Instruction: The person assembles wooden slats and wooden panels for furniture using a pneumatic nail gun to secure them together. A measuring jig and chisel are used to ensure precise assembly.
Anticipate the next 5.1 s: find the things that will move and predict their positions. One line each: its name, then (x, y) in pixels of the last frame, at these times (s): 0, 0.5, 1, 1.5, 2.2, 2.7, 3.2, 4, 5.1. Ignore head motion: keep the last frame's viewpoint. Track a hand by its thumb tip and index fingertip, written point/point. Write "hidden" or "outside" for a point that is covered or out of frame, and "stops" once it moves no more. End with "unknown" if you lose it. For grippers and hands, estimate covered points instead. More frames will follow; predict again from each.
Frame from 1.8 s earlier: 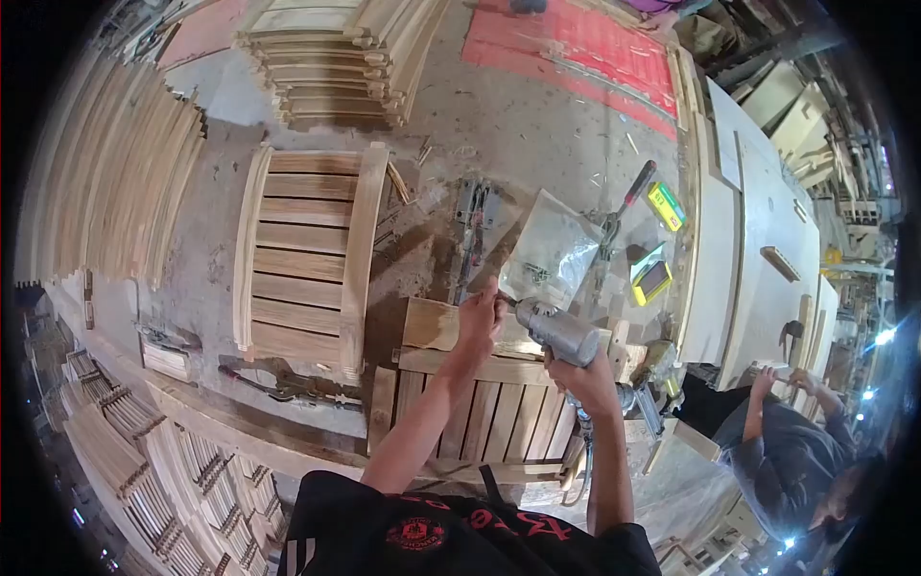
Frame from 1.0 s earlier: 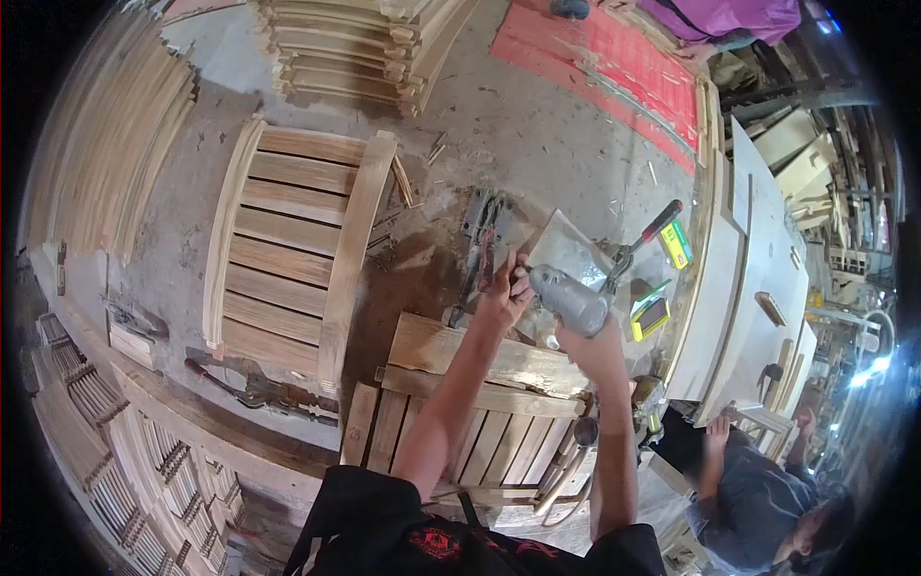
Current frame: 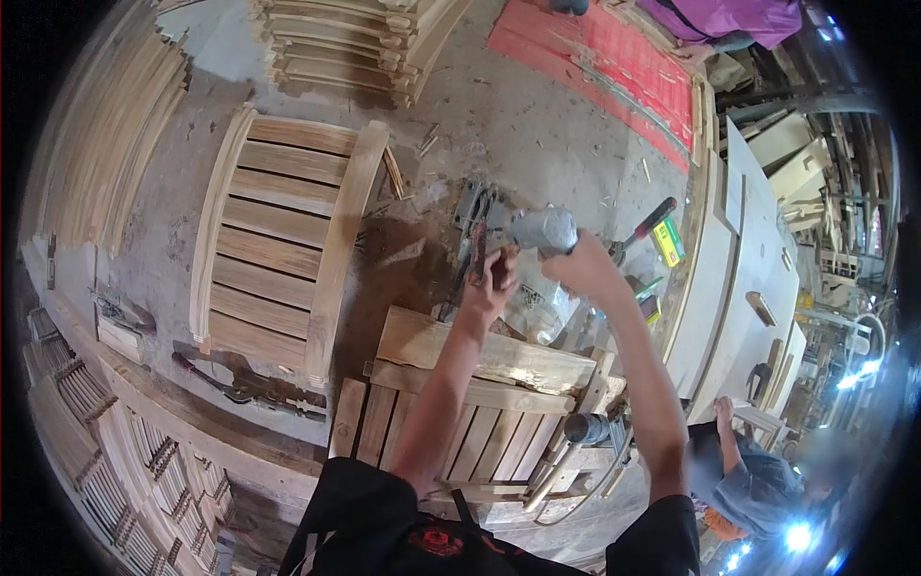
silver pneumatic screwdriver gun: (544, 230) (525, 219) (521, 218) (521, 218) (544, 460) (532, 453) (553, 449) (575, 436) (590, 255)
left hand: (495, 249)/(511, 253) (487, 255)/(469, 261) (489, 257)/(472, 265) (487, 253)/(472, 267) (542, 329)/(543, 318) (529, 316)/(529, 307) (531, 319)/(532, 309) (496, 366)/(499, 365) (514, 216)/(524, 217)
right hand: (548, 266)/(550, 257) (545, 256)/(549, 264) (539, 258)/(542, 266) (536, 258)/(541, 266) (529, 483)/(531, 463) (521, 478)/(521, 453) (539, 469)/(540, 452) (552, 466)/(556, 444) (579, 280)/(575, 275)

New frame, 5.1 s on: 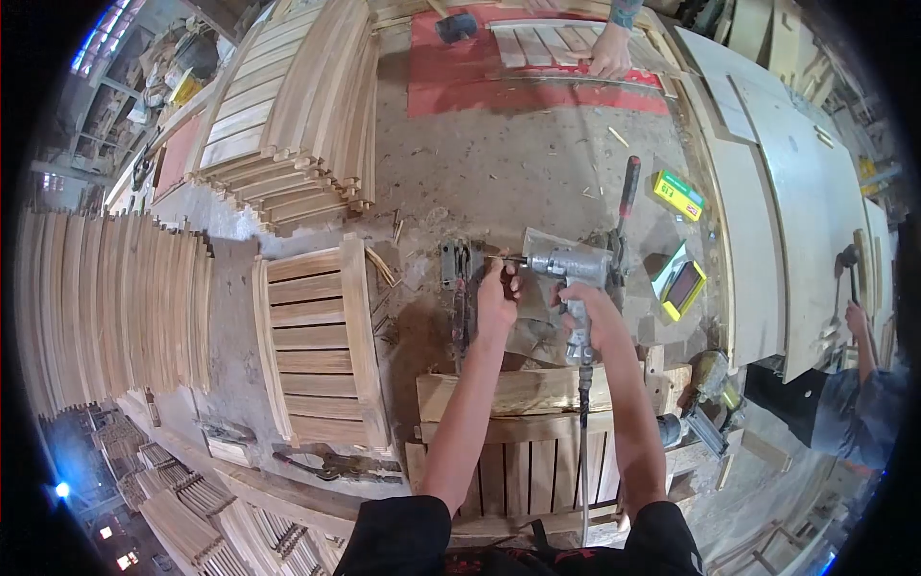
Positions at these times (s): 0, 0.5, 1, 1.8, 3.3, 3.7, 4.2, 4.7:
left hand: (495, 257)/(505, 254) (492, 257)/(500, 253) (496, 256)/(505, 255) (464, 280)/(447, 287) (467, 293)/(454, 300) (467, 293)/(454, 300) unknown
right hand: (566, 294)/(563, 290) (562, 276)/(608, 247) (560, 276)/(607, 249) (561, 277)/(606, 251) (557, 272)/(598, 256) stops

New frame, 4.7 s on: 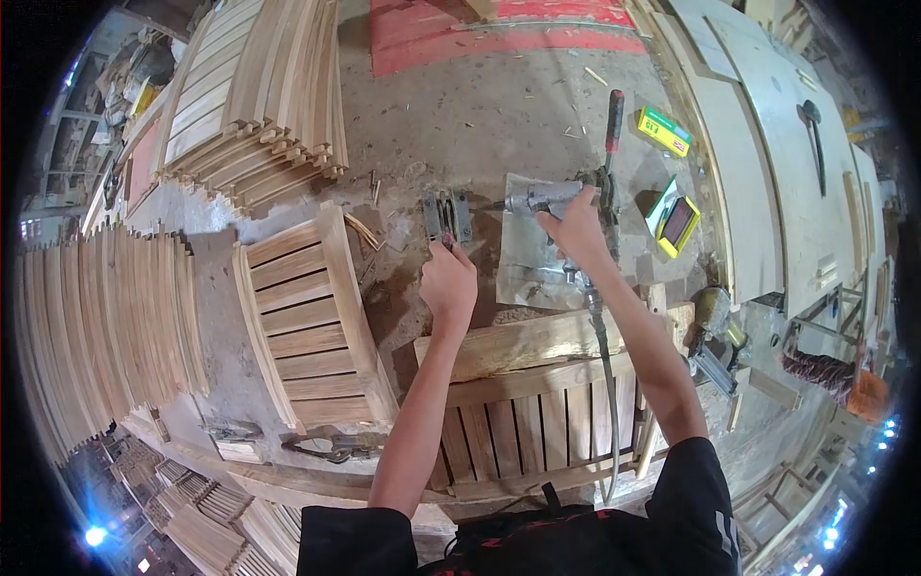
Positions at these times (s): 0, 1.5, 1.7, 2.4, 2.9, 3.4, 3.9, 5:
silver pneumatic screwdriver gun: (553, 199) (548, 208) (547, 209) (545, 211) (547, 210) (548, 209) (663, 323) (703, 396)
left hand: (456, 244)/(443, 255) (456, 242)/(446, 243) (455, 241)/(446, 244) (457, 242)/(445, 244) (454, 239)/(445, 246) (453, 237)/(445, 245) (511, 311)/(492, 296) (545, 283)/(553, 279)
right hand: (544, 216)/(587, 195) (536, 248)/(586, 199) (537, 246)/(585, 197) (536, 245)/(589, 201) (535, 246)/(588, 201) (537, 240)/(586, 200) (651, 348)/(679, 321) (688, 423)/(698, 404)

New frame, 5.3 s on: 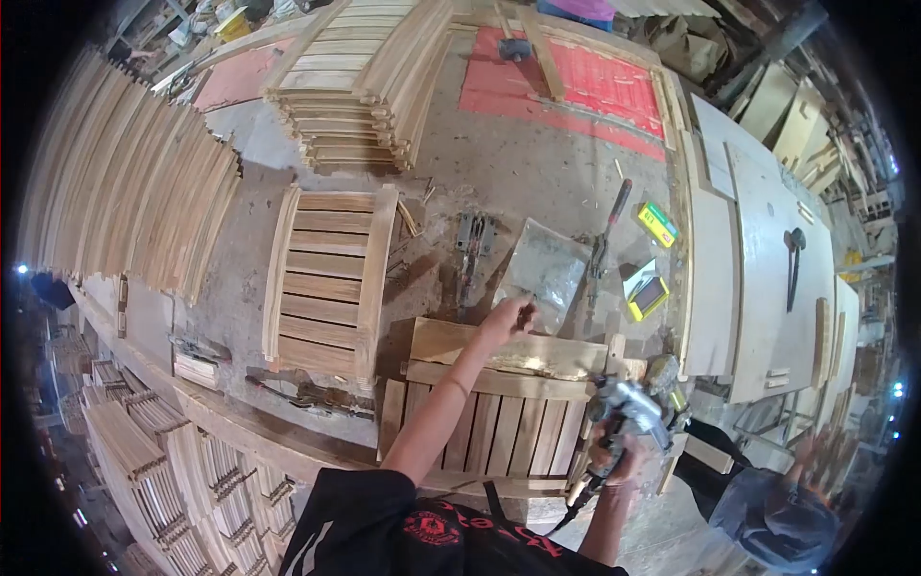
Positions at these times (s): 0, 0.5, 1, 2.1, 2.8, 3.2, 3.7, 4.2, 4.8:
silver pneumatic screwdriver gun: (633, 408) (551, 367) (485, 329) (480, 217) (467, 208) (474, 201) (477, 201) (485, 203) (479, 207)
left hand: (528, 301)/(535, 310) (483, 312)/(491, 327) (445, 274)/(449, 293) (466, 214)/(456, 219) (445, 225)/(453, 233) (408, 314)/(422, 323) (414, 281)/(421, 293) (432, 250)/(437, 263) (441, 236)/(445, 249)
right hand: (626, 435)/(611, 419) (530, 399)/(533, 384) (479, 353)/(488, 350) (478, 238)/(491, 235) (464, 234)/(476, 240) (472, 229)/(479, 233) (475, 229)/(481, 232) (480, 230)/(487, 235) (473, 234)/(476, 232)

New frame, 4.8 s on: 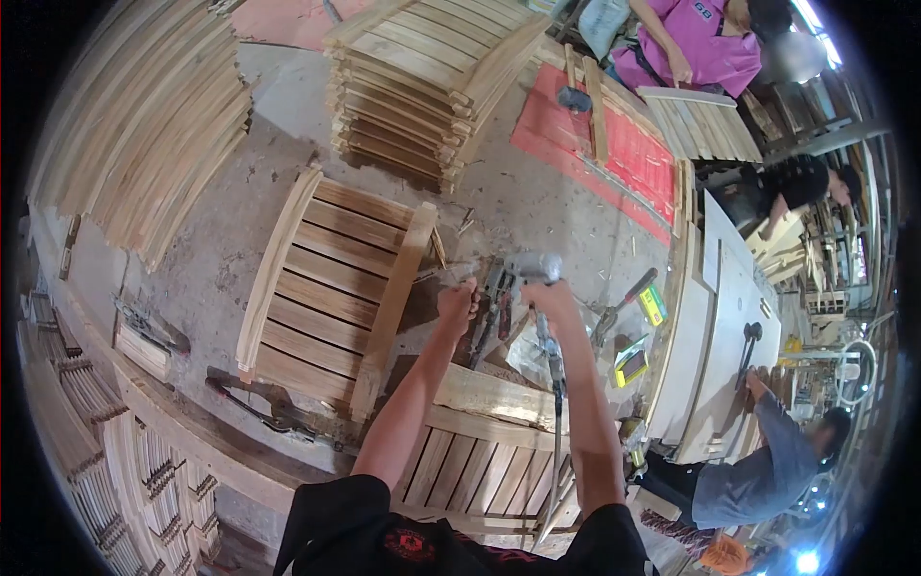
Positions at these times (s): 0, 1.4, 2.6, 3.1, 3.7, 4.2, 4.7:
silver pneumatic screwdriver gun: (537, 266) (530, 271) (530, 258) (516, 265) (528, 260) (531, 257) (550, 260)
left hand: (474, 277)/(475, 291) (491, 264)/(493, 264) (513, 307)/(507, 323) (514, 305)/(510, 323) (515, 304)/(510, 318) (515, 301)/(509, 314) (513, 300)/(502, 314)

